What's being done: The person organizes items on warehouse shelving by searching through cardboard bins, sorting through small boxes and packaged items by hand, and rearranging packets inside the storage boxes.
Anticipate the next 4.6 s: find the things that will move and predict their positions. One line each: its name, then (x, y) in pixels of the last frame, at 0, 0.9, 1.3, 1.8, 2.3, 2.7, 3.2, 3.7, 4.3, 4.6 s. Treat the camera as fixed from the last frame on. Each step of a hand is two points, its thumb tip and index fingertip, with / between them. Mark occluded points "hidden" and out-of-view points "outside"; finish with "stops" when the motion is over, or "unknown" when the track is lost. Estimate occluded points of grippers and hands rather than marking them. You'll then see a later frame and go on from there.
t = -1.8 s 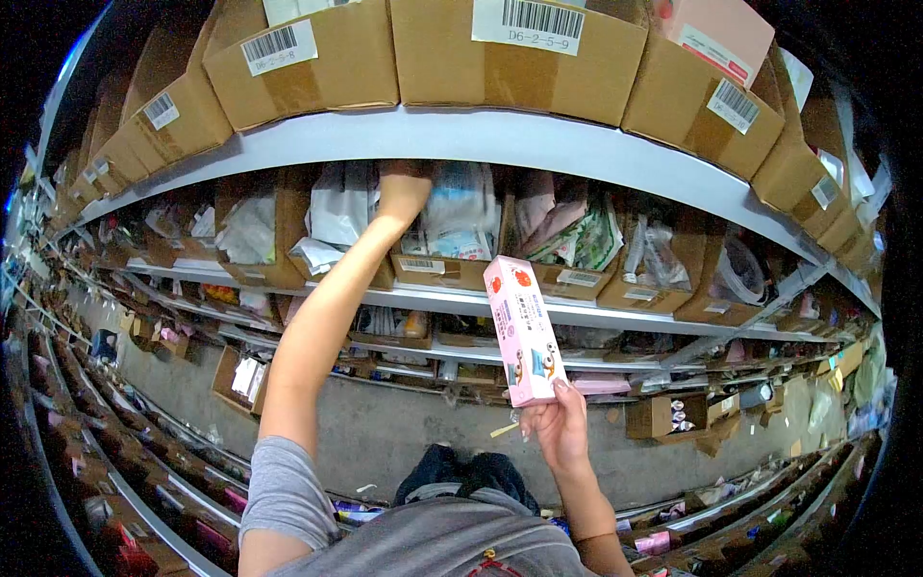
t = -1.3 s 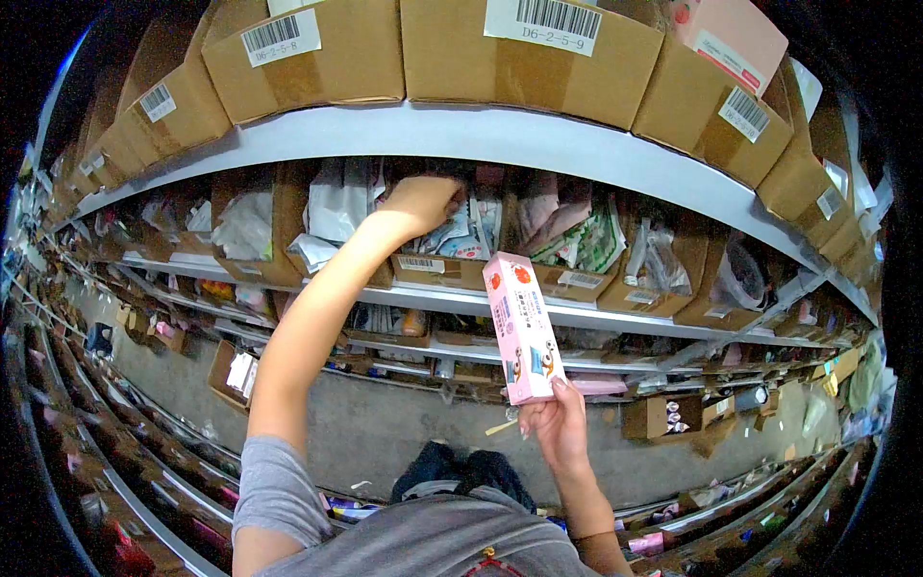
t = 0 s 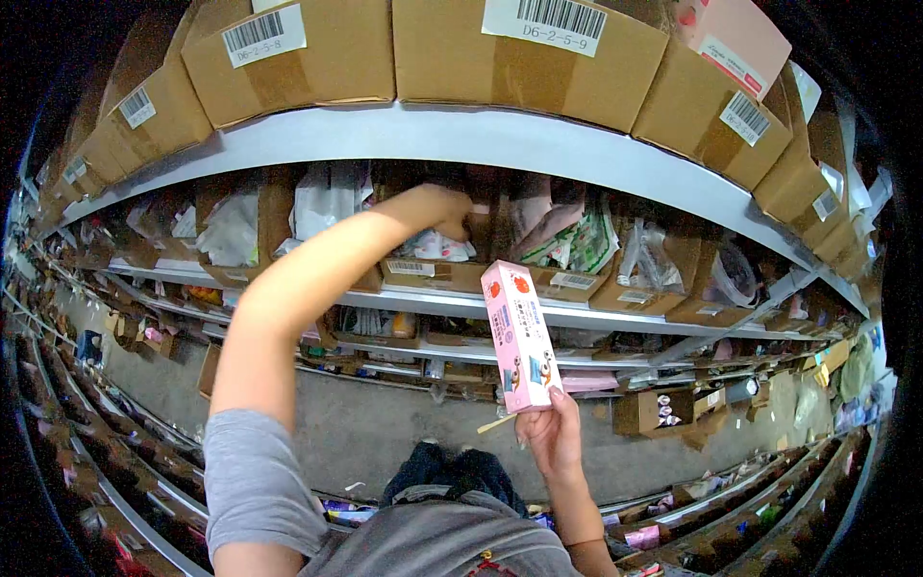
pink toothpaste box: (521, 336) (518, 322) (469, 293) (466, 250) (469, 235) (458, 215) hidden hidden hidden hidden
bunch of white and blue sachets: (437, 245) (429, 212) (439, 239) stops
left hand: (462, 241)/(459, 222) (460, 261)/(482, 224) (452, 210)/(448, 202) (485, 232)/(463, 231) (486, 227)/(474, 224) (472, 188)/(467, 199) (469, 123)/(454, 113) (473, 134)/(455, 115) (494, 197)/(485, 165) (494, 195)/(480, 155)
right hand: (557, 389)/(530, 384) (556, 381)/(528, 370) (522, 338)/(494, 335) (501, 277)/(476, 271) (509, 285)/(485, 278) (512, 305)/(496, 287) (519, 339)/(501, 324) (501, 337)/(483, 324) (497, 357)/(478, 346) (491, 365)/(471, 355)

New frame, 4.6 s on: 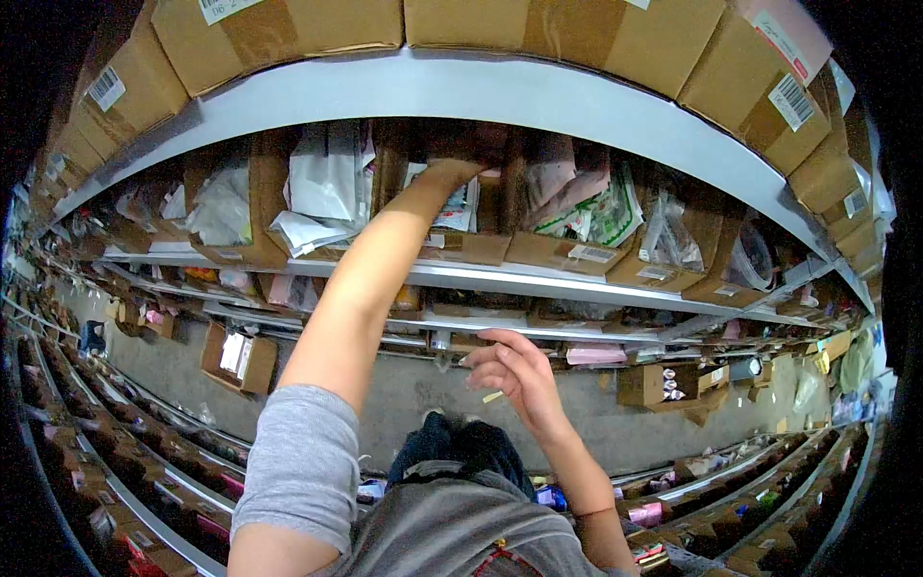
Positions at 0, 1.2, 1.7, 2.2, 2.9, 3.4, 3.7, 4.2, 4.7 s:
open cardboard bin: (454, 202) (454, 202) (449, 216) (450, 256) (451, 251) (449, 251) (449, 250) (447, 249) (442, 254)
bunch of white and blue sachets: (454, 206) (454, 206) (444, 237) (433, 307) (425, 309) (407, 305) (402, 273) (413, 291) (412, 277)
left hand: (505, 158)/(489, 116) (504, 175)/(481, 159) (477, 209)/(467, 199) (493, 278)/(486, 254) (444, 287)/(449, 228) (429, 304)/(417, 298) (464, 297)/(436, 276) (432, 291)/(436, 286) (413, 346)/(421, 337)
right hand: (505, 346)/(482, 334) (506, 331)/(501, 312) (479, 292)/(496, 281) (476, 387)/(493, 381) stops

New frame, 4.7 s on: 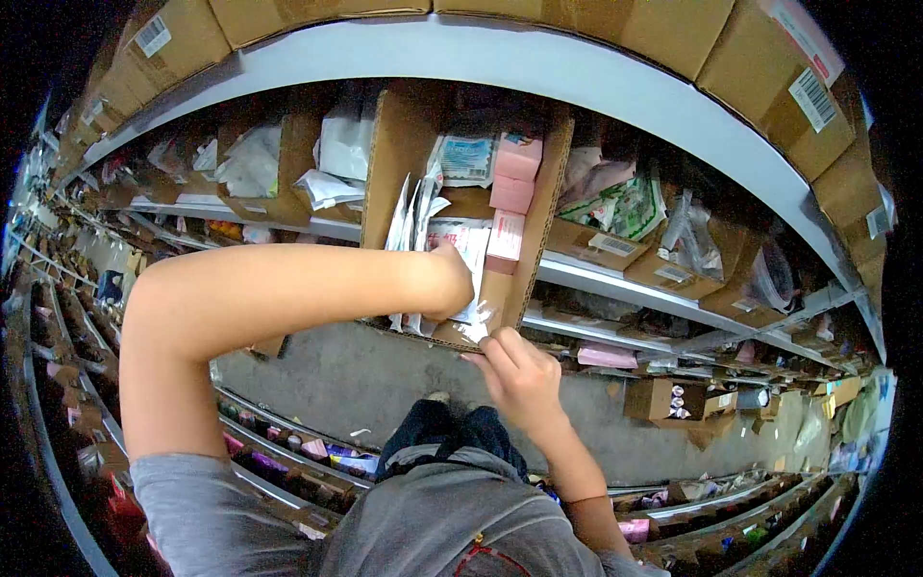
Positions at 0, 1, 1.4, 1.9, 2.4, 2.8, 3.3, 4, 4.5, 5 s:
pink toothpaste box: (519, 154) (519, 154) (519, 154) (519, 154) (519, 154) (519, 154) (519, 154) (519, 154) (514, 166) (487, 208)
pink toothpaste box: (505, 239) (505, 239) (505, 239) (511, 228) (502, 246) (494, 246) (476, 279) stops
bunch of white and blue sachets: (430, 245) (418, 255) (412, 263) stops
left hand: (422, 312)/(431, 306) (454, 282)/(448, 275) (425, 261)/(444, 254) (512, 245)/(489, 241) (525, 239)/(485, 228) (517, 250)/(487, 239) (512, 306)/(465, 295) (484, 198)/(482, 176) (546, 148)/(519, 157) (491, 275)/(453, 175)
right hand: (473, 358)/(489, 353) (472, 356)/(488, 349) (474, 359)/(487, 350) (472, 356)/(485, 351) (470, 356)/(486, 351) (471, 353)/(487, 350) (473, 355)/(487, 348) (475, 359)/(479, 333) stops

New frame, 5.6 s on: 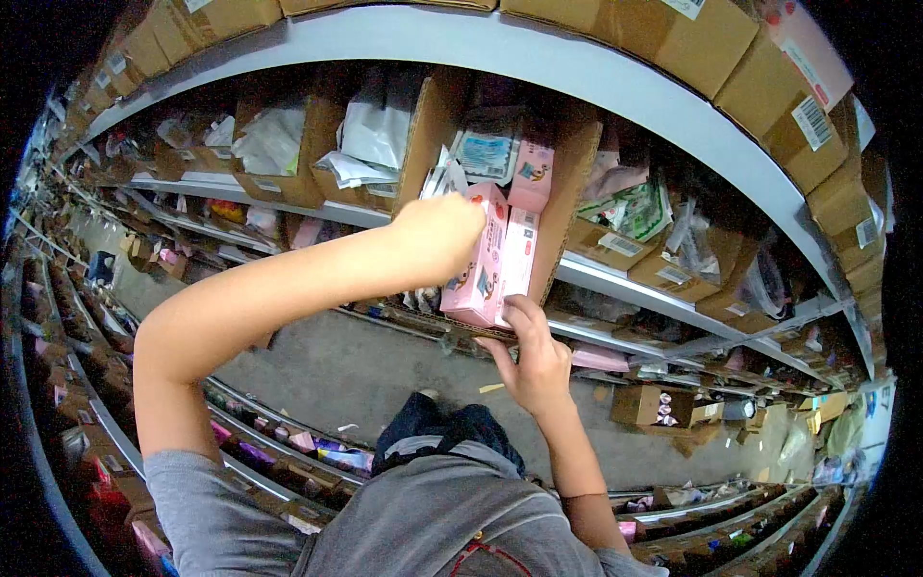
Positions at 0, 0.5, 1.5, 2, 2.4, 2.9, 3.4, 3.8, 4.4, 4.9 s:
pink toothpaste box: (477, 255) (479, 240) (488, 235) (474, 248) (489, 257) stops
pink toothpaste box: (531, 175) (531, 175) (531, 175) (531, 175) (531, 175) (531, 175) (542, 176) (543, 172) (560, 148) (530, 211)
bunch of white and blue sachets: (431, 238) (425, 261) (433, 254) (422, 260) (442, 245) stops
left hand: (462, 253)/(454, 246) (450, 216)/(449, 208) (459, 188)/(460, 177) (454, 195)/(469, 178) (490, 203)/(491, 187) (518, 187)/(505, 170) (539, 207)/(518, 162) (532, 205)/(542, 151) (539, 157)/(509, 141) (527, 221)/(487, 200)
right hand: (486, 341)/(499, 309) (448, 298)/(466, 279) (476, 289)/(501, 251) (489, 294)/(482, 261) (460, 343)/(474, 300) (467, 340)/(480, 302) (467, 341)/(479, 302) (467, 340)/(479, 304) stops

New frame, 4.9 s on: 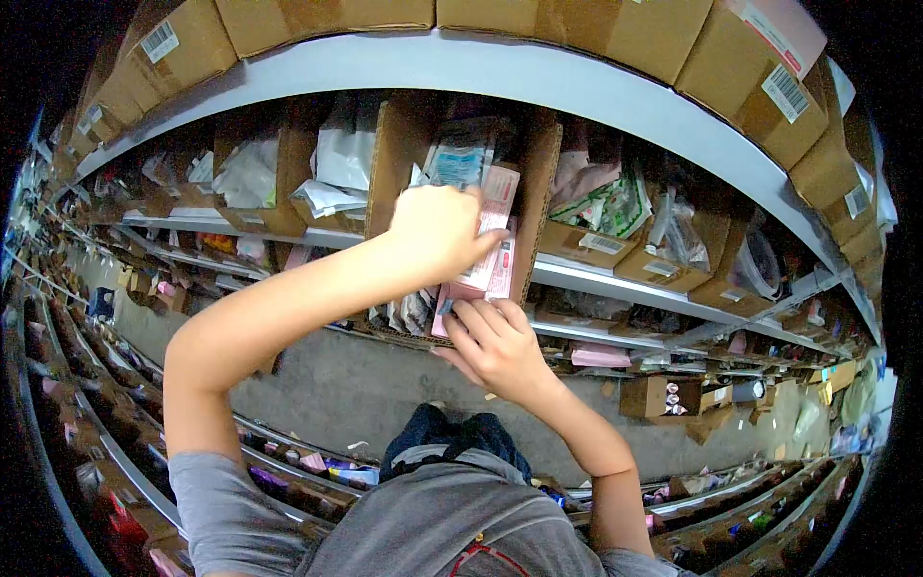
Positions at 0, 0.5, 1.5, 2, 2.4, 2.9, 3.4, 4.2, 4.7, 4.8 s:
pink toothpaste box: (486, 228) (472, 240) (493, 255) stops
blue and white wipes packet: (459, 163) (459, 163) (439, 142) (447, 151) (471, 160) (497, 167) (497, 167) (497, 167) hidden hidden
purple and white packet: hidden hidden hidden hidden hidden hidden (438, 137) (459, 194) (464, 161) (447, 153)
left hand: (497, 233)/(456, 215) (464, 247)/(466, 209) (490, 169)/(478, 159) (504, 158)/(495, 152) (477, 103)/(469, 98) (463, 108)/(456, 104) (495, 165)/(495, 149) (416, 241)/(434, 212) (493, 198)/(500, 186) (502, 178)/(494, 169)

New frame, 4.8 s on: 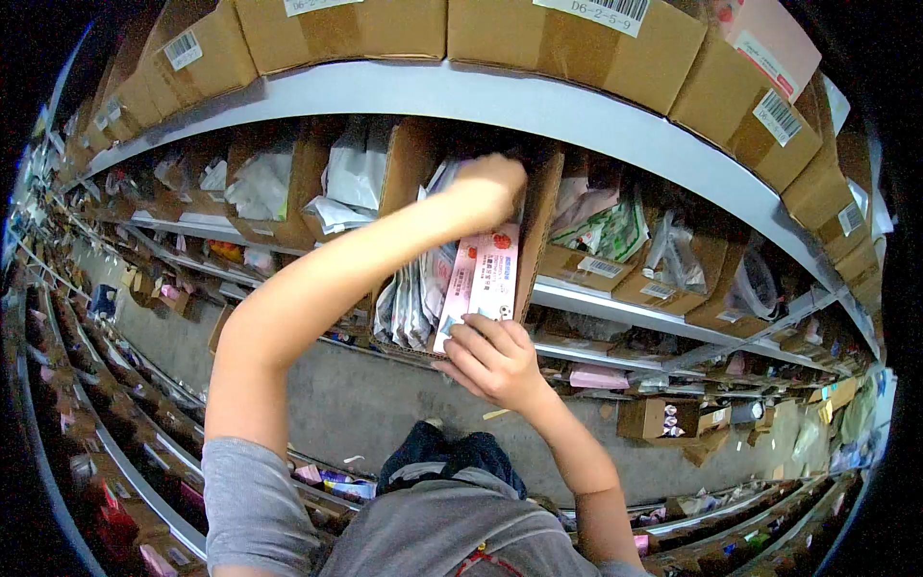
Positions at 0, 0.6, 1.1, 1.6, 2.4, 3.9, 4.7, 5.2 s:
open cardboard bin: (464, 245) (463, 246) (463, 239) (469, 199) stops
purple and white packet: (454, 176) (476, 193) (476, 193) (476, 193) (476, 193) hidden hidden hidden
clear bag of grey sleeves: (356, 169) (356, 169) (356, 169) (356, 169) (356, 169) (367, 148) (284, 217) (273, 239)
left hand: (505, 202)/(499, 193) (482, 173)/(478, 154) (331, 252)/(333, 237) (314, 318)/(318, 308) (396, 316)/(394, 303) (309, 242)/(314, 213) (270, 259)/(285, 222) (264, 266)/(282, 234)
right hand: (449, 364)/(458, 348) (447, 364)/(456, 346) (450, 341)/(446, 317) (469, 241)/(482, 207) (504, 375)/(506, 363) (383, 141)/(404, 140) (363, 203)/(336, 222) (292, 248)/(308, 229)

